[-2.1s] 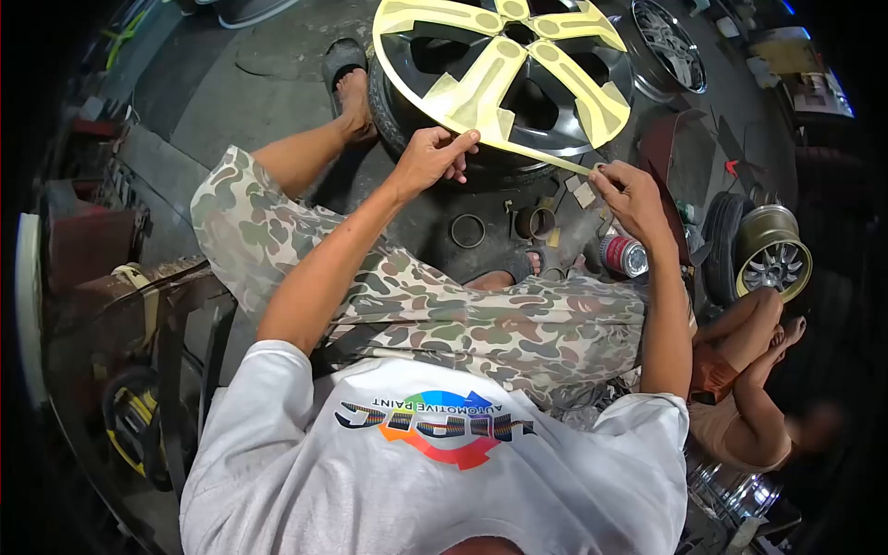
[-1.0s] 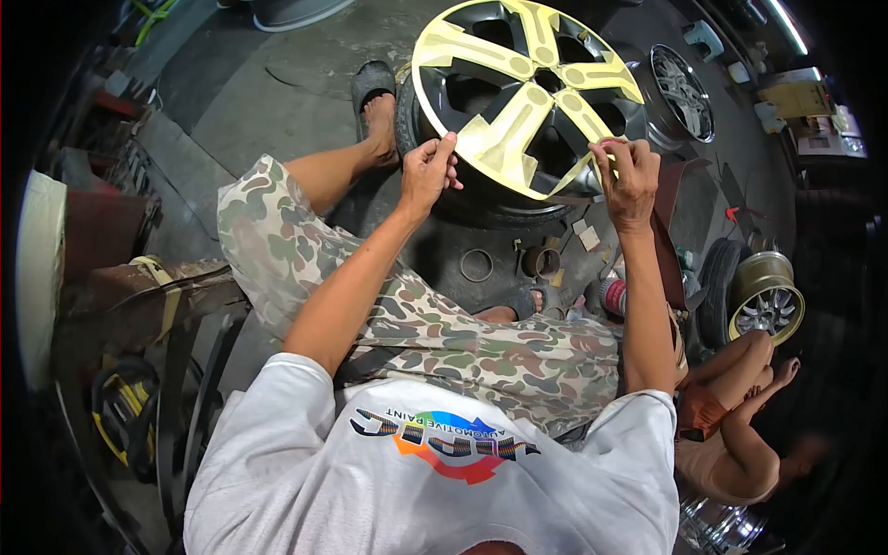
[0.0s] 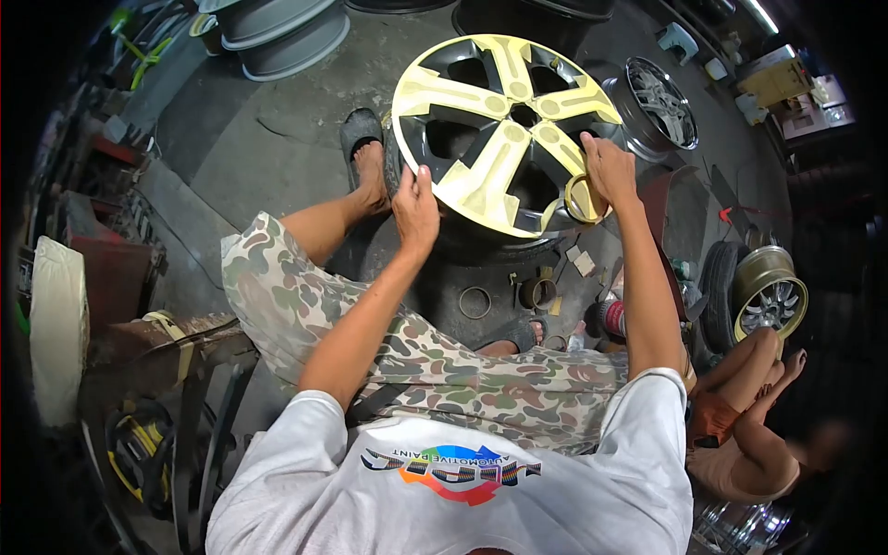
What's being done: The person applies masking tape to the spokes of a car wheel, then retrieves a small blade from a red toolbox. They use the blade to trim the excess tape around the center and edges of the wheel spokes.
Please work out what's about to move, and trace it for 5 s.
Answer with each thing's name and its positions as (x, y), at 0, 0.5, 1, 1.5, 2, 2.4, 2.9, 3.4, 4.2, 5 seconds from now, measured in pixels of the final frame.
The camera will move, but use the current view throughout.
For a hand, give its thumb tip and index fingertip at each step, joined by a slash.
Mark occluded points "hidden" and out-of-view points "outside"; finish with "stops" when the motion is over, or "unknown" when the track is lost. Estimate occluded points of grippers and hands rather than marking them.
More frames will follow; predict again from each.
black five-spoke wheel with yellow masking: (523, 115) (521, 115) (503, 119) (504, 122) (502, 123) (513, 119) (522, 115) stops
roll of yellow masking tape: (586, 198) (571, 202) (489, 200) (489, 200) (489, 200) (489, 200) (489, 200) (474, 181) (416, 223) (419, 246)
left hand: (423, 170)/(424, 168) (408, 152)/(413, 151) (380, 90)/(388, 95) (382, 91)/(378, 101) (388, 71)/(372, 90) (410, 50)/(397, 65) (386, 69)/(375, 65) (407, 115)/(408, 86) (414, 209)/(399, 221) (417, 210)/(407, 225)
right hand: (586, 137)/(591, 150) (570, 133)/(581, 158) (524, 154)/(541, 177) (639, 169)/(640, 173) (611, 142)/(610, 156) (619, 166)/(610, 183) (629, 162)/(638, 168) (480, 215)/(483, 202) (422, 257)/(419, 243) (399, 243)/(417, 244)

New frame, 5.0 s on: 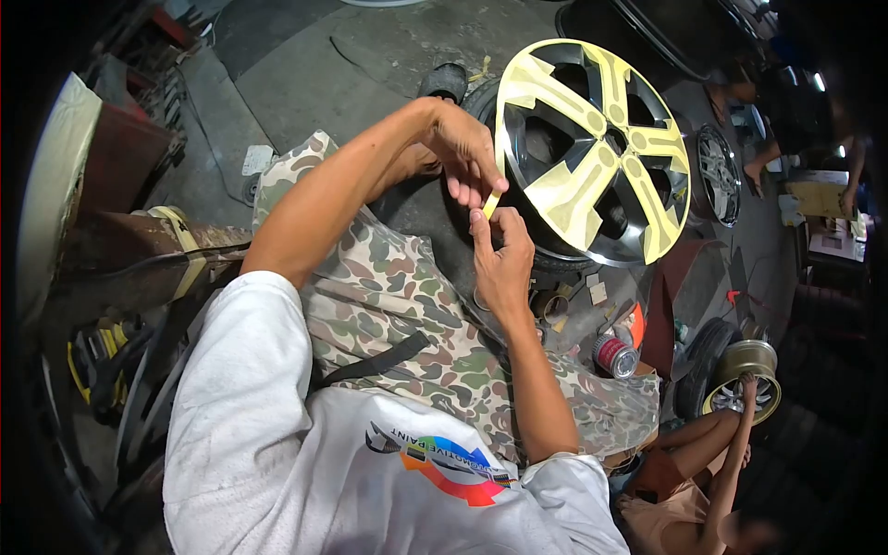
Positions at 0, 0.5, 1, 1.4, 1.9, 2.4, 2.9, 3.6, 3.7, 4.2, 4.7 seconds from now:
roll of yellow masking tape: (497, 229) (502, 227) (526, 236) (510, 239) (532, 247) (556, 258) (573, 268) (593, 282) (599, 281) (610, 277) (589, 204)
left hand: (503, 191)/(483, 201) (512, 93)/(479, 110) (512, 94)/(478, 111) (513, 101)/(477, 119) (513, 108)/(477, 130) (512, 130)/(481, 154) (518, 151)/(486, 175) (531, 180)/(495, 201) (534, 184)/(497, 204) (541, 202)/(515, 213) (515, 136)/(501, 150)
right hand: (473, 217)/(487, 224) (491, 211)/(493, 233) (517, 229)/(526, 251) (499, 232)/(512, 256) (523, 240)/(536, 263) (546, 250)/(557, 271) (562, 262)/(573, 282) (581, 277)/(593, 292) (591, 276)/(602, 291) (597, 277)/(610, 289) (575, 219)/(588, 213)

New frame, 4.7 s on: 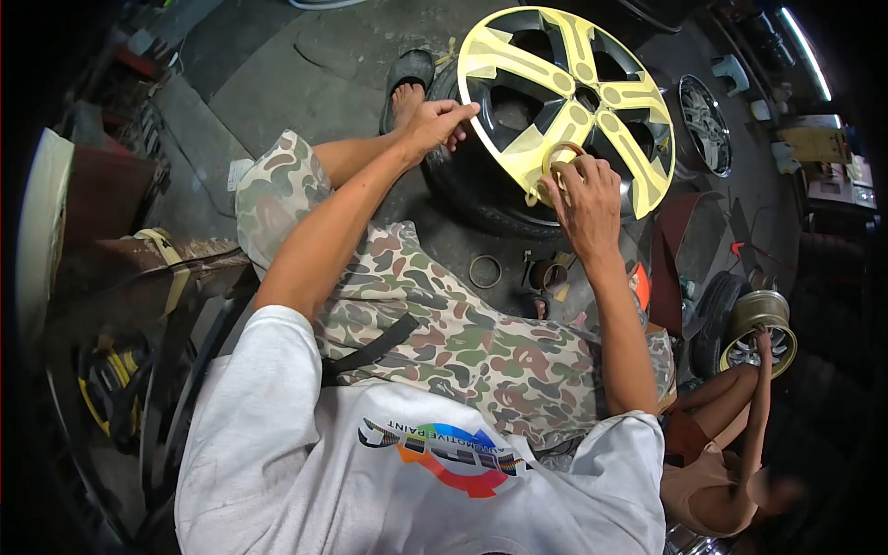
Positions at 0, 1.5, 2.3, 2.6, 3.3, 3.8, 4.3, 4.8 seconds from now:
roll of yellow masking tape: (563, 164) (545, 155) (524, 126) (519, 183) (547, 218) (571, 231) (590, 239) (604, 242)
left hand: (478, 108)/(468, 124) (466, 66)/(464, 60) (453, 69)/(450, 97) (473, 87)/(459, 113) (478, 101)/(462, 127) (487, 121)/(471, 148) (498, 135)/(478, 163) (513, 159)/(490, 183)
right hand: (550, 180)/(562, 172) (626, 137)/(635, 165) (512, 152)/(518, 143) (504, 202)/(515, 198) (530, 223)/(544, 233) (561, 231)/(568, 244) (580, 239)/(590, 252) (596, 242)/(605, 252)

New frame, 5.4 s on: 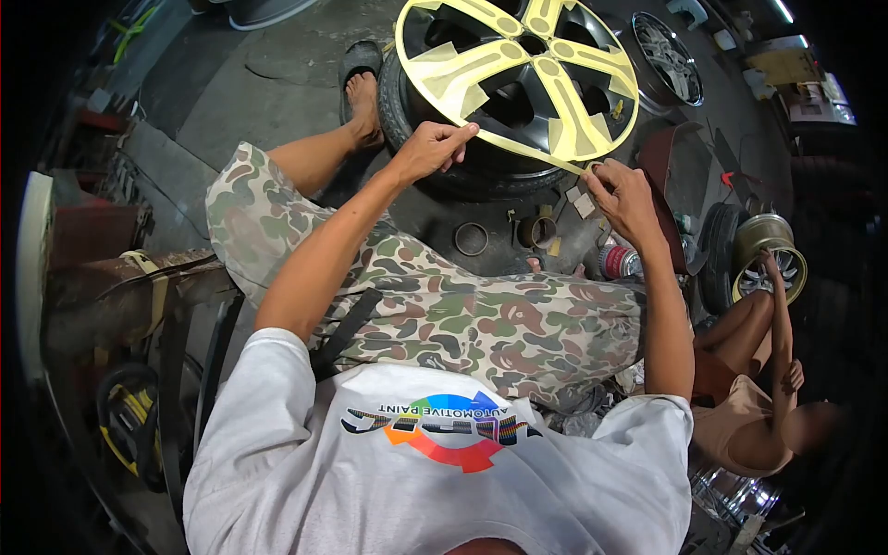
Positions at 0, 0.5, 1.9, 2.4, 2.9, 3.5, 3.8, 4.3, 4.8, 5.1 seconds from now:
roll of yellow masking tape: (601, 175) (609, 165) (581, 135) (581, 135) (581, 135) (581, 135) (510, 122) (498, 179) (536, 191) (548, 189)
left hand: (477, 128)/(458, 160) (489, 137)/(476, 162) (412, 69)/(412, 76) (407, 72)/(416, 74) (407, 8)/(411, 17) (395, 34)/(390, 19) (406, 72)/(394, 34) (415, 83)/(389, 41) (416, 90)/(389, 42) (418, 92)/(391, 44)
right hand: (586, 176)/(602, 184) (588, 173)/(602, 178) (640, 113)/(625, 130) (632, 98)/(618, 111) (611, 144)/(596, 149) (536, 139)/(548, 144) (501, 148)/(511, 137) (476, 194)/(495, 198) (503, 194)/(526, 203) (517, 192)/(541, 200)

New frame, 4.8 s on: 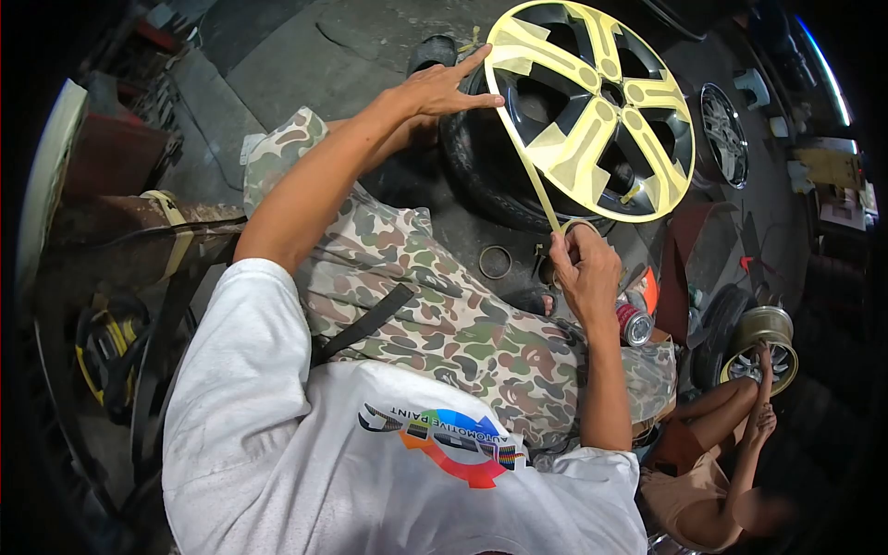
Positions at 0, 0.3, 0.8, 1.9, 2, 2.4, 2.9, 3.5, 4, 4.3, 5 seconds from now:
roll of yellow masking tape: (577, 237) (589, 239) (607, 240) (622, 241) (617, 246) (612, 250) (624, 265) (625, 253) (646, 241) (637, 252) (653, 246)
left hand: (497, 106)/(482, 48) (501, 111)/(483, 51) (504, 130)/(481, 57) (524, 155)/(527, 68) (526, 156)/(531, 68) (527, 126)/(523, 68) (519, 144)/(501, 122) (526, 160)/(506, 135) (536, 170)/(512, 149) (542, 173)/(518, 153) (564, 193)/(542, 174)
right hand: (557, 239)/(575, 253) (570, 240)/(590, 254) (594, 240)/(608, 257) (619, 243)/(634, 254) (614, 251)/(627, 256) (609, 254)/(623, 264) (625, 256)/(637, 281) (628, 252)/(639, 261) (649, 242)/(657, 248) (638, 253)/(645, 259) (656, 251)/(665, 257)

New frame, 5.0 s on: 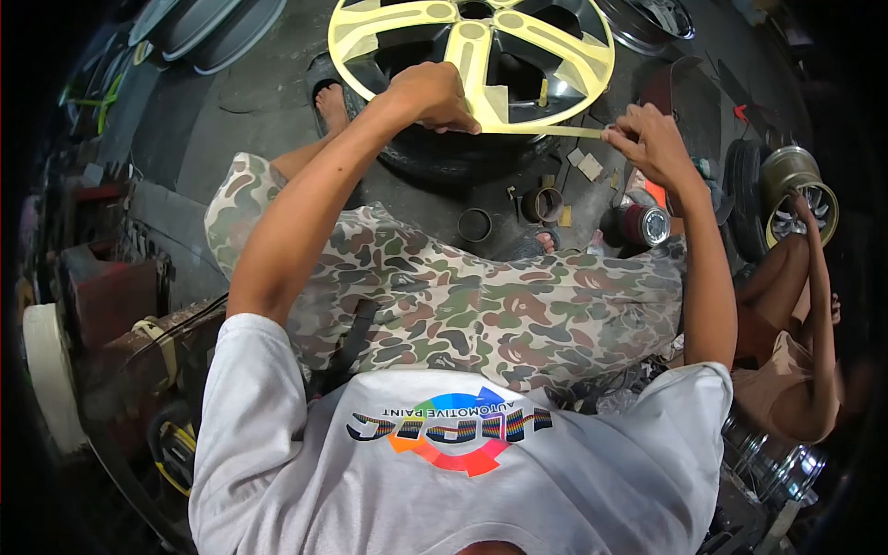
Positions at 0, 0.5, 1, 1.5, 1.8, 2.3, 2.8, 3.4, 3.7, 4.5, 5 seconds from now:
roll of yellow masking tape: (620, 135) (625, 132) (630, 119) (631, 104) (630, 114) (714, 54) (715, 160) hidden hidden hidden hidden
left hand: (473, 130)/(439, 125) (484, 133)/(455, 125) (495, 132)/(469, 129) (519, 131)/(491, 129) (521, 131)/(495, 125) (536, 141)/(514, 131) (577, 47)/(550, 38) (570, 108)/(583, 71) (562, 108)/(571, 67) (671, 552)/(691, 540) (649, 324)/(669, 352)
right hand: (608, 136)/(626, 139) (615, 134)/(632, 137) (620, 119)/(632, 116) (622, 105)/(632, 101) (621, 118)/(631, 114) (709, 52)/(712, 57) (708, 148)/(708, 161) (586, 265)/(593, 262) (558, 271)/(563, 267) (535, 322)/(538, 321) (529, 388)/(530, 387)

